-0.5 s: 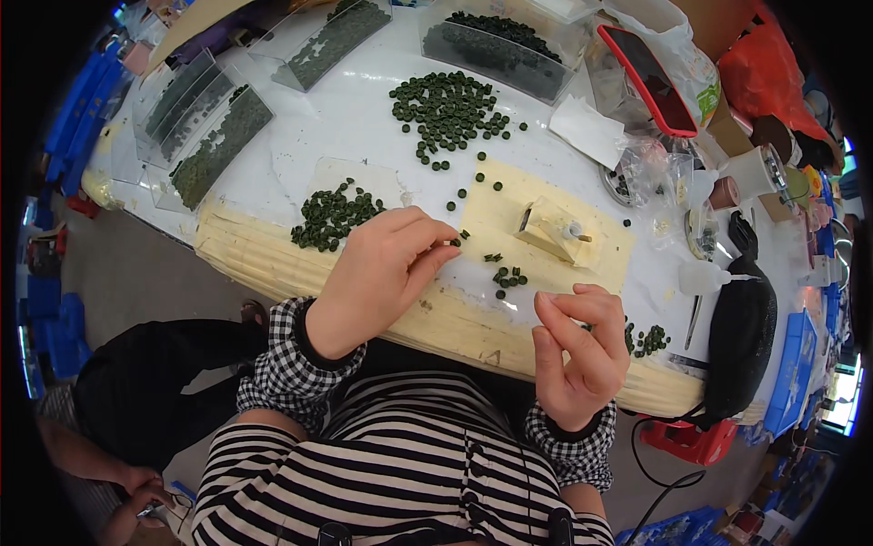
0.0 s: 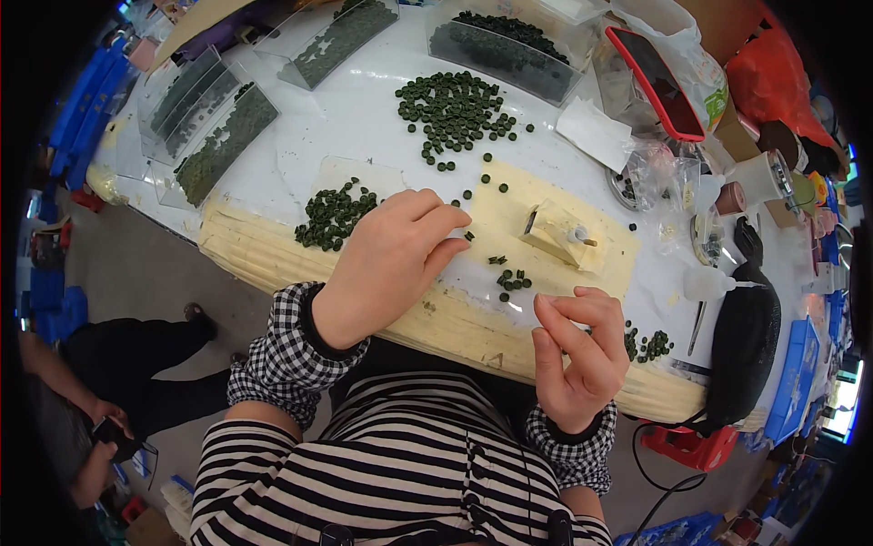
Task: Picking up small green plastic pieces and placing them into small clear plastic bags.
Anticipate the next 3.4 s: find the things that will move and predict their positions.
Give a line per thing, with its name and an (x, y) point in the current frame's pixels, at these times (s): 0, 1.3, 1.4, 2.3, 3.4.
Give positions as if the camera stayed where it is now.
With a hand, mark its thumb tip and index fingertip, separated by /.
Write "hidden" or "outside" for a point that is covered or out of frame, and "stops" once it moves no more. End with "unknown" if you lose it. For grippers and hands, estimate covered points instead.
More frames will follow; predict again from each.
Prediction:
small green plastic piece: (469, 236) (499, 268) (503, 279) (501, 292) (503, 300)
left hand: (456, 241)/(462, 220) (485, 280)/(498, 257) (486, 287)/(502, 266) (483, 290)/(514, 287) (486, 279)/(512, 311)
right hand: (530, 326)/(534, 300) (525, 327)/(528, 302) (519, 328)/(522, 303) (544, 316)/(550, 292) (578, 298)/(571, 286)

